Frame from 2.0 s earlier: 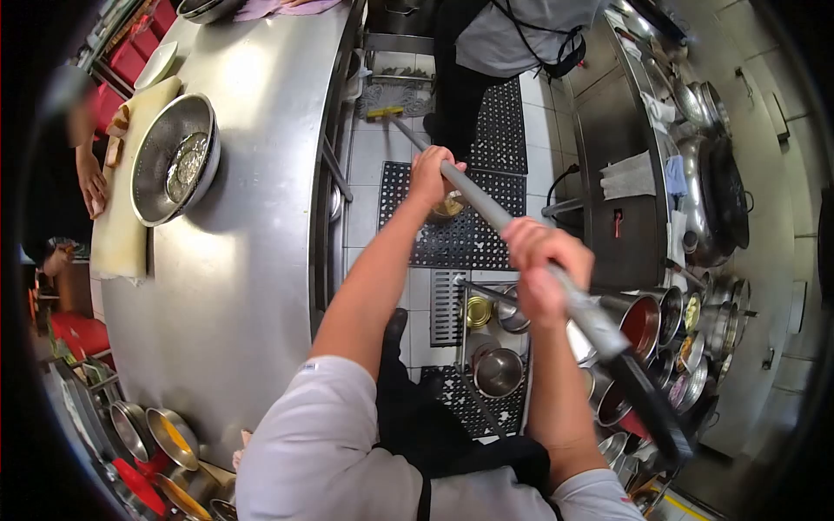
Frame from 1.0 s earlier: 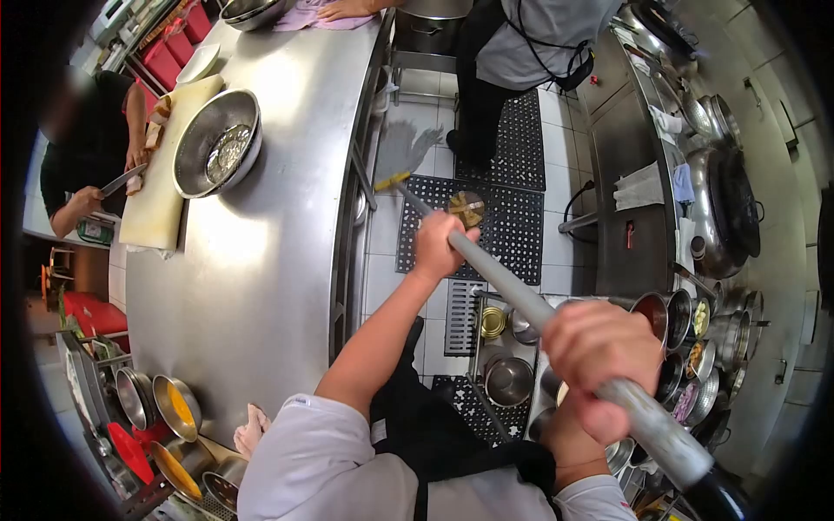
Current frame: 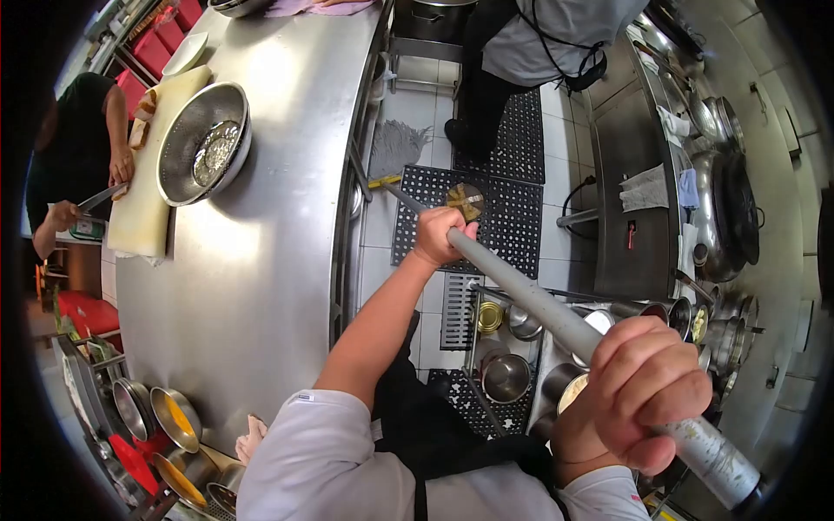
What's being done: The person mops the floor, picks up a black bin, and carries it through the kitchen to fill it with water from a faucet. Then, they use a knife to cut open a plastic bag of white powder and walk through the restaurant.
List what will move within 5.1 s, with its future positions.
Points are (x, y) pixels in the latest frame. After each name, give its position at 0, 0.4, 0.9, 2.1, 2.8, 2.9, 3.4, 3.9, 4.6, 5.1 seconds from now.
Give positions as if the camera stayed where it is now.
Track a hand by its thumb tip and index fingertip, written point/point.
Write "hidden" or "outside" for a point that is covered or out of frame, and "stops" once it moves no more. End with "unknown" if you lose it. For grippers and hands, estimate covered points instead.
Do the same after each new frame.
string mop with grey handle: (459, 241) (435, 198) (450, 210) (461, 220) (484, 477) (483, 498) outside outside outside outside
left hand: (475, 224)/(457, 230) (444, 179)/(431, 183) (463, 199)/(452, 211) (477, 186)/(462, 197) (488, 366)/(473, 374) (489, 388)/(473, 395) (487, 486)/(471, 488) (450, 489)/(438, 492) outside outside
right hand: (672, 469)/(646, 409) (499, 323)/(508, 310) (608, 409)/(606, 376) (606, 437)/(605, 370) outside unknown

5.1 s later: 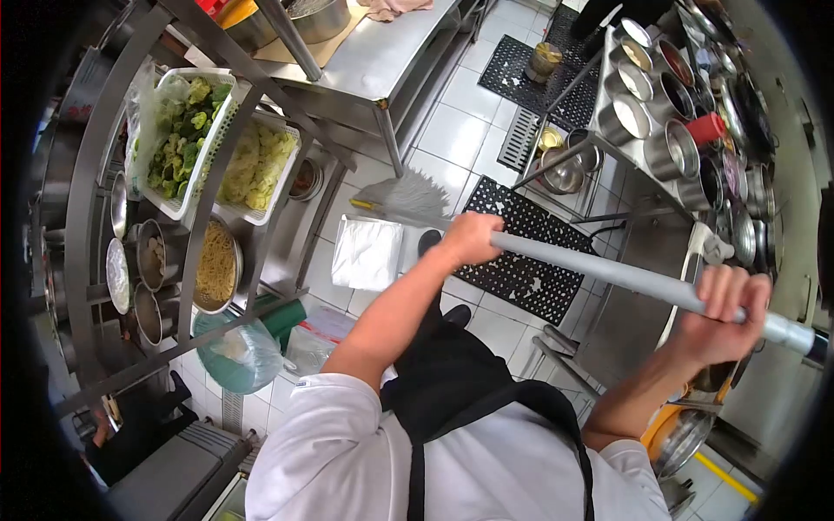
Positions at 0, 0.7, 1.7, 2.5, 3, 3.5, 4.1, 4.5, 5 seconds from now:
string mop with grey handle: (502, 241) (500, 257) (573, 202) (541, 212) (505, 458) outside outside outside outside
left hand: (503, 241)/(491, 237) (496, 221)/(479, 232) (569, 200)/(553, 203) (521, 214)/(506, 203) (484, 414)/(476, 400) (473, 479)/(463, 466) (425, 484)/(442, 492) (447, 478)/(455, 481) (345, 506)/(351, 504)
right hand: (763, 293)/(748, 303) (765, 362)/(746, 350) (784, 336)/(774, 333) (632, 360)/(630, 367) outside unknown

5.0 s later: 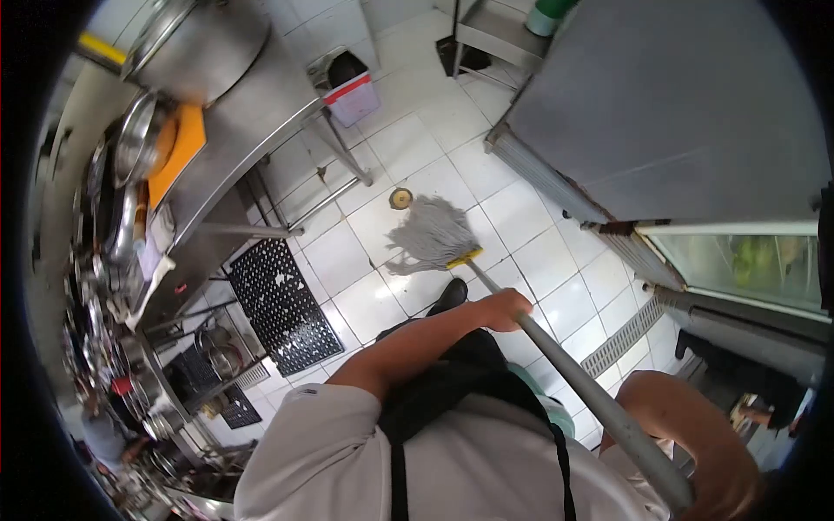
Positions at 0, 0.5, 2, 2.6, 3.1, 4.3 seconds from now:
string mop with grey handle: (525, 322) (548, 198) (453, 49) (481, 83) (524, 119) (518, 126)
left hand: (525, 325)/(519, 318) (515, 229)/(514, 222) (480, 91)/(461, 91) (500, 123)/(479, 118) (534, 161)/(516, 151) (521, 147)/(512, 137)

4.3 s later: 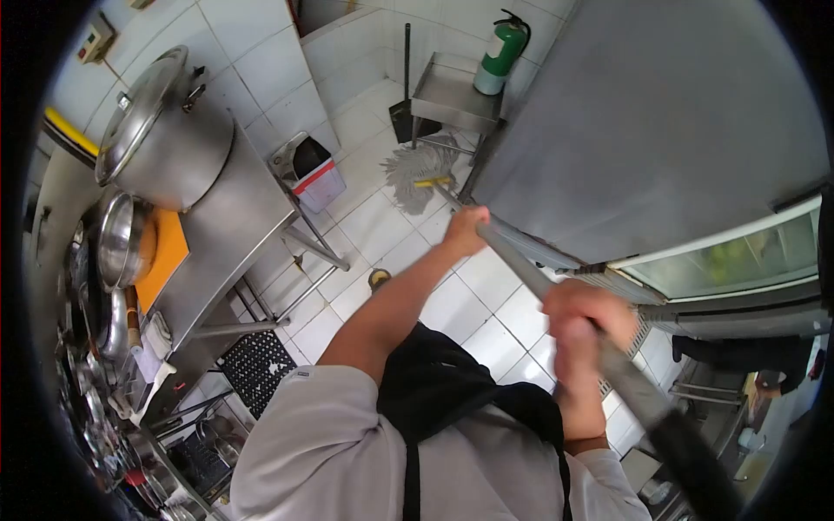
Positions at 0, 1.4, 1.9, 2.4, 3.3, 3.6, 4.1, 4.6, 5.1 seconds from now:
string mop with grey handle: (490, 234) hidden hidden hidden (387, 86) (392, 86) (413, 101) (414, 102) (406, 54)
square metal tin bin with black opening: (309, 172) hidden hidden hidden (337, 185) (349, 196) (368, 224) stops

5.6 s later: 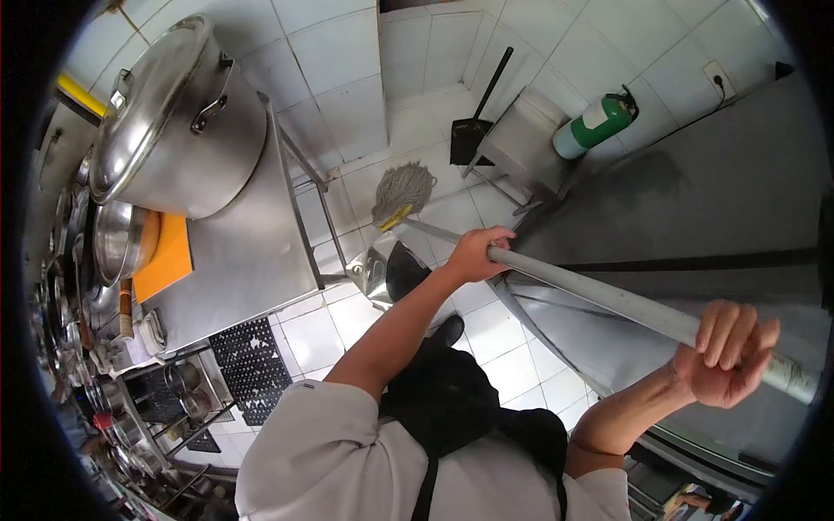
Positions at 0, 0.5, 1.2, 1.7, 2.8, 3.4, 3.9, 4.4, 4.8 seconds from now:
string mop with grey handle: (500, 255) (431, 217) (428, 222) (409, 222) (515, 237) (454, 197) (465, 237) (469, 239) (439, 236)
left hand: (502, 256)/(506, 233) (430, 223)/(426, 213) (424, 221)/(419, 212) (420, 215)/(410, 217) (520, 261)/(506, 252) (442, 203)/(435, 201) (447, 238)/(437, 240) (456, 236)/(444, 240) (431, 230)/(415, 232)
right hand: (760, 352)/(746, 353) (576, 323)/(581, 322) (568, 321)/(570, 313) (577, 367)/(596, 348) (744, 358)/(726, 364) (598, 284)/(596, 287) (659, 332)/(653, 323) (698, 295)/(690, 286) (605, 321)/(607, 308)

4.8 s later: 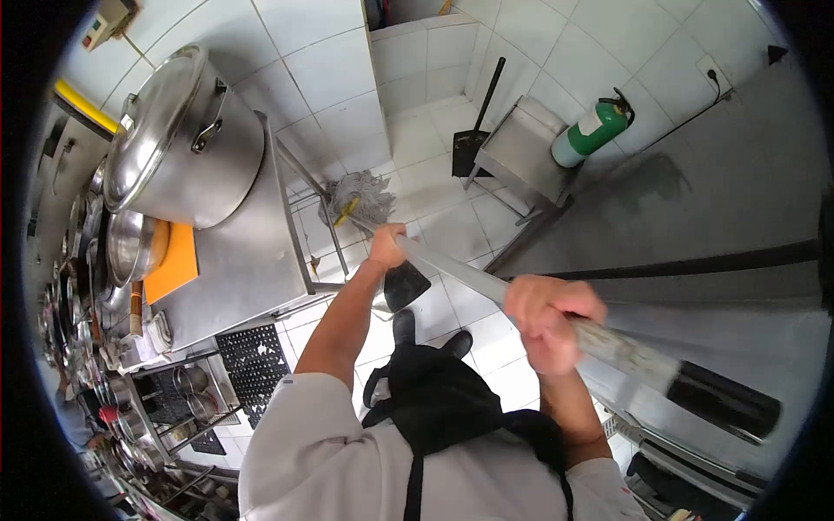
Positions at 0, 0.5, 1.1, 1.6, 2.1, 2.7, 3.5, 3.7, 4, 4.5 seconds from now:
string mop with grey handle: (409, 245) (440, 241) (486, 274) (453, 184) (471, 189) (478, 265) (478, 310) (482, 364) (508, 354) (498, 388)
left hand: (417, 240)/(402, 243) (452, 247)/(447, 241) (501, 295)/(494, 279) (463, 189)/(456, 183) (487, 198)/(474, 190) (502, 274)/(488, 272) (496, 326)/(485, 312) (495, 377)/(486, 362) (510, 361)/(499, 349) (503, 356)/(495, 346)
right hand: (539, 325)/(545, 313) (528, 405)/(537, 395) (695, 434)/(683, 420) (492, 242)/(501, 249) (517, 227)/(527, 235) (632, 478)/(654, 441) outside/(593, 519) outside outside outside/(500, 519)

